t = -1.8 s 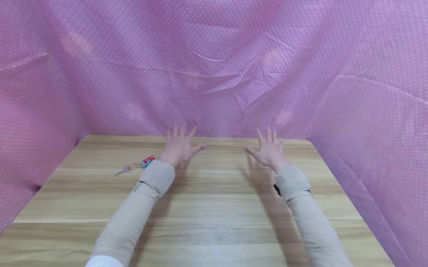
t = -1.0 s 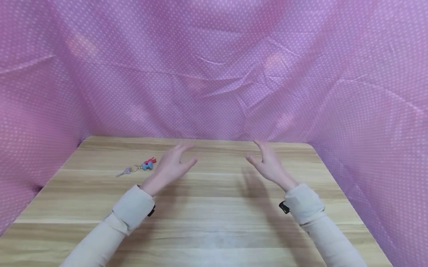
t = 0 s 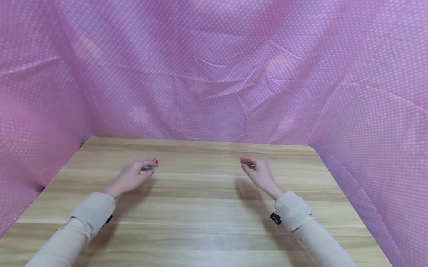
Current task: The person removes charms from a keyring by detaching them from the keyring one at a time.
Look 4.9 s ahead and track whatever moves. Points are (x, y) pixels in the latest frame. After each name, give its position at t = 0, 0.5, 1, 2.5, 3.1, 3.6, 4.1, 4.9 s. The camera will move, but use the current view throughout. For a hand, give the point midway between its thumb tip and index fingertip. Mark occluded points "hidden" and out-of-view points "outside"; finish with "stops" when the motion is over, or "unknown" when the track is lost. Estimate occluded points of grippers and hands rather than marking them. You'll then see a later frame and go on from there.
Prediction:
keyring with key and blue charm: (145, 168) (145, 168) (142, 170) (178, 165) (197, 170) (203, 170) (210, 168) (218, 167)
red charm: (155, 162) (155, 162) (155, 162) (179, 162) (201, 177) (211, 177) (223, 163) (230, 164)
left hand: (154, 168) (133, 166) (132, 173) (174, 152) (195, 155) (194, 156) (200, 159) (211, 158)
right hand: (238, 162) (217, 162) (205, 160) (203, 162) (193, 170) (198, 170) (209, 165) (215, 163)

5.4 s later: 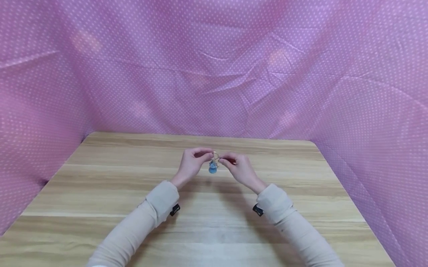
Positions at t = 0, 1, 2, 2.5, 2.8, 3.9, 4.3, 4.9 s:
keyring with key and blue charm: (214, 163) (217, 169) (217, 167) (221, 171) stops
red charm: (231, 161) (232, 161) (234, 161) (236, 162) (236, 161) (231, 170) stops
left hand: (210, 152) (215, 156) (214, 158) (217, 162) (217, 161) (220, 161) (218, 162) (219, 159)

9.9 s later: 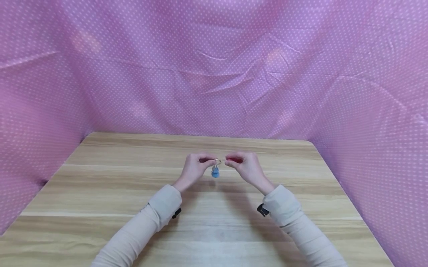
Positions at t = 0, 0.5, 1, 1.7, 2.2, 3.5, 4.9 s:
keyring with key and blue charm: (215, 168) (218, 165) (213, 158) (210, 159) (212, 165) (208, 158) (209, 165)
red charm: (235, 159) (236, 158) (232, 154) (229, 156) (231, 158) (227, 153) (226, 158)
left hand: (214, 160) (214, 157) (209, 150) (208, 149) (211, 157) (206, 149) (207, 155)

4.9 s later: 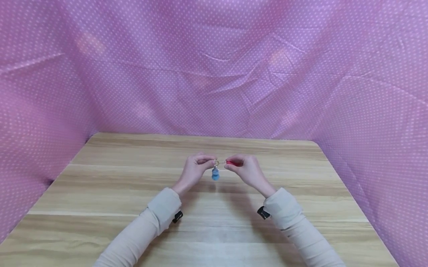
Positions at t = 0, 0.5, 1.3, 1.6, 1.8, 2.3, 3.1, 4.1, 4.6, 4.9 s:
keyring with key and blue charm: (215, 169) (214, 165) (212, 164) (213, 164) (214, 165) (215, 161) (208, 164) (212, 170) (212, 167) (211, 165)
red charm: (233, 162) (230, 161) (229, 158) (230, 160) (231, 161) (229, 160) (243, 154) (242, 160) stops
left hand: (213, 160) (210, 156) (208, 155) (209, 155) (209, 155) (208, 151) (205, 154) (210, 159) (209, 157) (208, 155)
right hand: (222, 163) (222, 161) (222, 159) (223, 160) (224, 161) (222, 160) (236, 154) (236, 160) (237, 155) (239, 149)

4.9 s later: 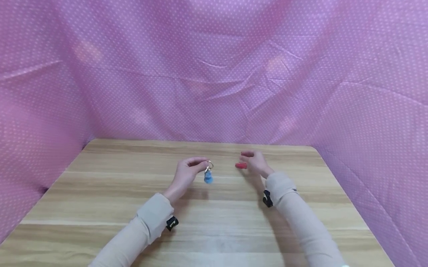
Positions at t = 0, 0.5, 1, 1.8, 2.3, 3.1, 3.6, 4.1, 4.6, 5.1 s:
keyring with key and blue charm: (209, 172) (212, 170) (212, 171) (215, 170) (216, 173) (214, 169) (214, 171) (218, 171) stops
left hand: (206, 161) (207, 160) (209, 161) (209, 160) (209, 162) (206, 164) (209, 166) (216, 169) stops
right hand: (237, 155) (228, 155) (212, 170) stops

